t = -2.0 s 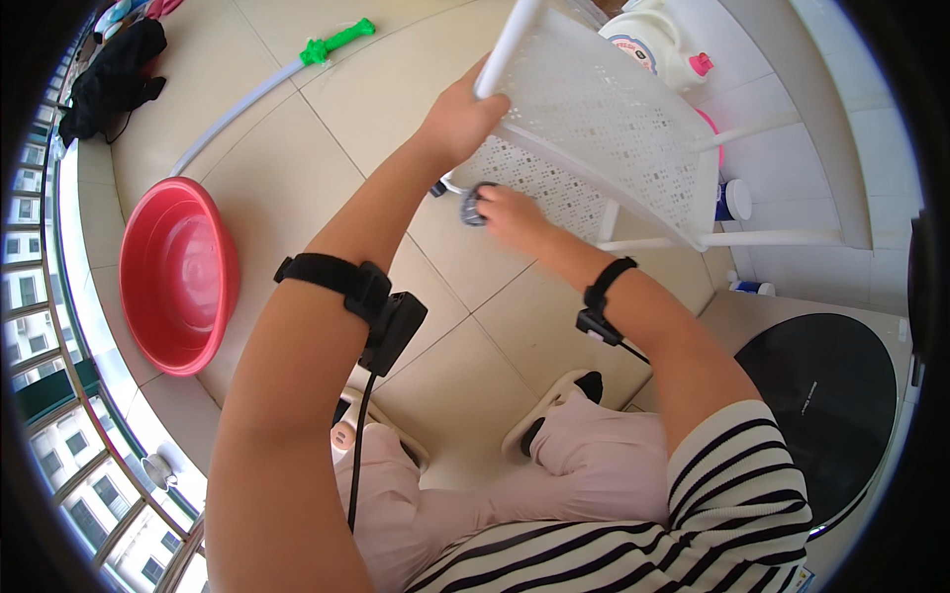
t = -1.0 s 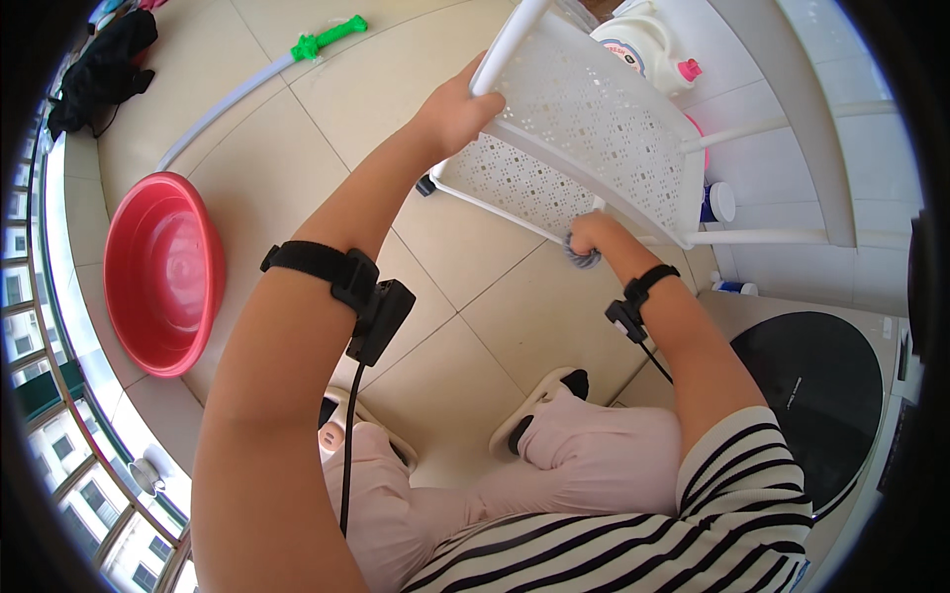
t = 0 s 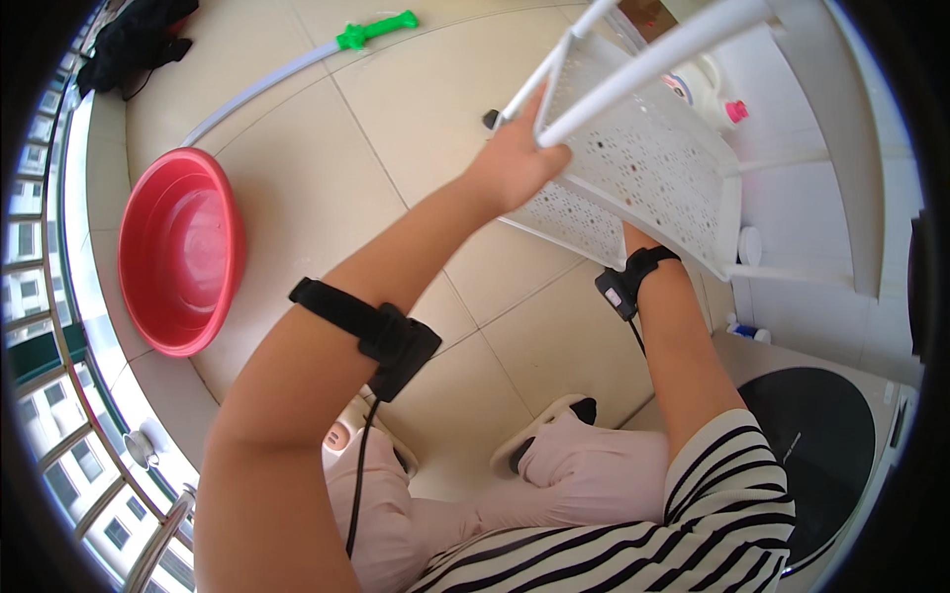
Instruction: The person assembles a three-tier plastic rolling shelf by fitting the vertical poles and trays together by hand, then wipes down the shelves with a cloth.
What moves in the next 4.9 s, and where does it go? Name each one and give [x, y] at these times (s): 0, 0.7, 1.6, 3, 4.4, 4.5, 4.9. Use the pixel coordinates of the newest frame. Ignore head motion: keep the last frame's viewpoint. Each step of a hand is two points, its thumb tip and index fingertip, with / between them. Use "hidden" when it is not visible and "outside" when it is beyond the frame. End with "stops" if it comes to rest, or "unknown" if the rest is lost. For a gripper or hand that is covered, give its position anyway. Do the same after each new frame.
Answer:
white plastic rolling shelf: [675, 156] [673, 140] [698, 153] [617, 32] [547, 33] [559, 31] [492, 33]
gray striped cloth: [593, 217] [538, 137] [552, 233] [616, 128] [527, 248] [538, 270] [555, 189]
left hand: [571, 153]/[550, 83] [577, 163]/[562, 94] [595, 172]/[576, 105] [551, 60]/[549, 46] [643, 165]/[635, 142] [660, 158]/[651, 129] outside
right hand: [624, 178]/[623, 182] [541, 158]/[542, 155] [548, 196]/[541, 190] [630, 128]/[644, 118] [544, 228]/[543, 213] [543, 238]/[540, 224] [562, 182]/[575, 177]

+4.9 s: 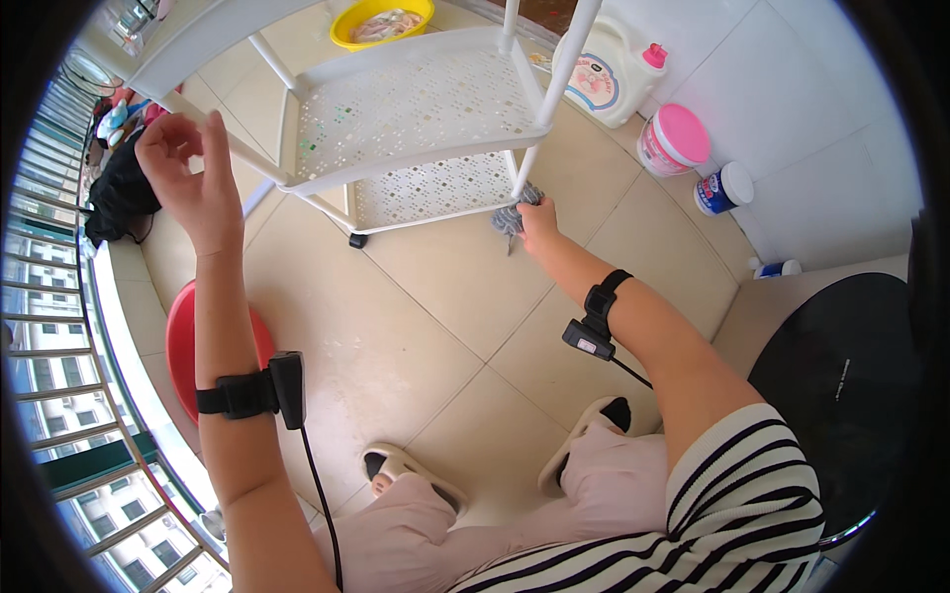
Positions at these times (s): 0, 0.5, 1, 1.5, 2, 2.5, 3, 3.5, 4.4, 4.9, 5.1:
white plastic rolling shelf: [401, 101] [414, 93] [498, 109] [493, 179] [518, 180] [436, 80] [294, 91] [245, 108] [363, 86] [355, 82] [380, 58]
gray striped cloth: [514, 215] [467, 218] [500, 267] [487, 218] [484, 254] [492, 108] [520, 204] [469, 150] [494, 204] [506, 233] [502, 200]
left hand: [232, 120]/[203, 109] [394, 160]/[381, 162] [474, 239]/[487, 196] [439, 159]/[452, 130] [409, 148]/[398, 131] [306, 140]/[291, 143] [366, 152]/[356, 158] [345, 185]/[343, 158] [405, 186]/[407, 173] [460, 110]/[455, 91] [419, 197]/[439, 138]
right hand: [516, 207]/[529, 196] [467, 205]/[479, 196] [499, 245]/[494, 238] [493, 228]/[490, 208] [483, 251]/[483, 237] [502, 110]/[509, 94] [527, 200]/[532, 187] [469, 170]/[473, 152] [499, 174]/[498, 155] [515, 217]/[512, 209] [502, 194]/[506, 183]

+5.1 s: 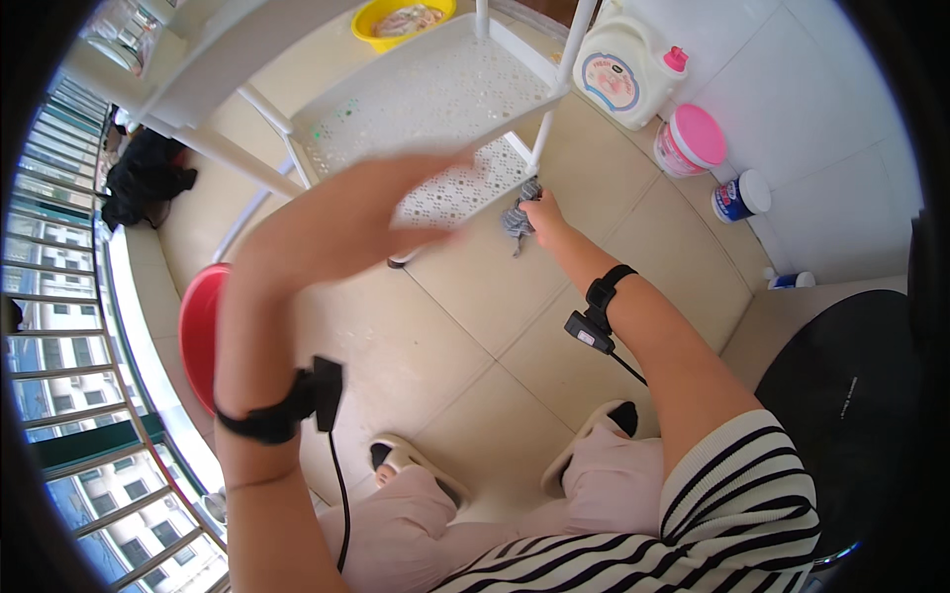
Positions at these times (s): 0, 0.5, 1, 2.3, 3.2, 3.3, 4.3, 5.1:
white plastic rolling shelf: [393, 82] [442, 15] outside outside hidden hidden outside outside
gray striped cloth: [520, 213] [420, 273] [535, 230] [499, 458] [696, 246] [692, 229] hidden hidden
left hand: [429, 224]/[452, 165] [417, 136]/[406, 135] [463, 106]/[475, 78] [332, 242]/[222, 163] unknown
right hand: [520, 207]/[524, 197] [429, 269]/[419, 254] [548, 228]/[515, 204] [512, 460]/[502, 429] [705, 254]/[702, 235] [701, 237]/[702, 221] [564, 226]/[555, 218] unknown

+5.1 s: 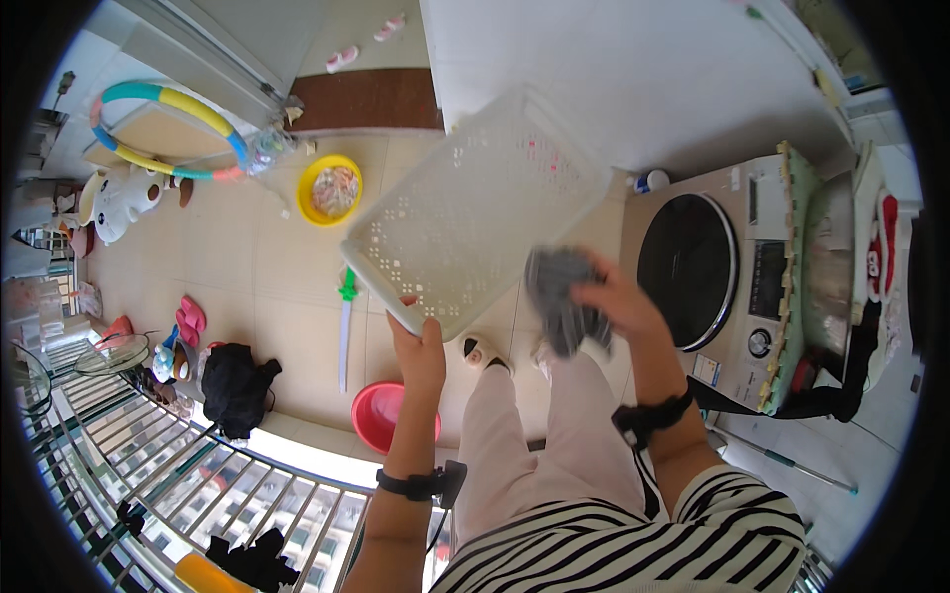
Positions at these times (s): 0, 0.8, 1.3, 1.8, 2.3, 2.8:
white plastic rolling shelf: [478, 211] [466, 192] [456, 199] [453, 202] [453, 202] hidden
gray striped cloth: [566, 298] [421, 246] [670, 314] [711, 472] [723, 467] [779, 416]
left hand: [429, 322]/[409, 297] [435, 300]/[417, 286] [403, 281]/[362, 273] [696, 432]/[694, 423] [718, 466]/[712, 463] [780, 420]/[780, 413]
right hand: [571, 276]/[560, 243] [434, 255]/[414, 249] [690, 326]/[679, 295] [711, 483]/[712, 463] [718, 492]/[719, 483] [779, 455]/[782, 450]

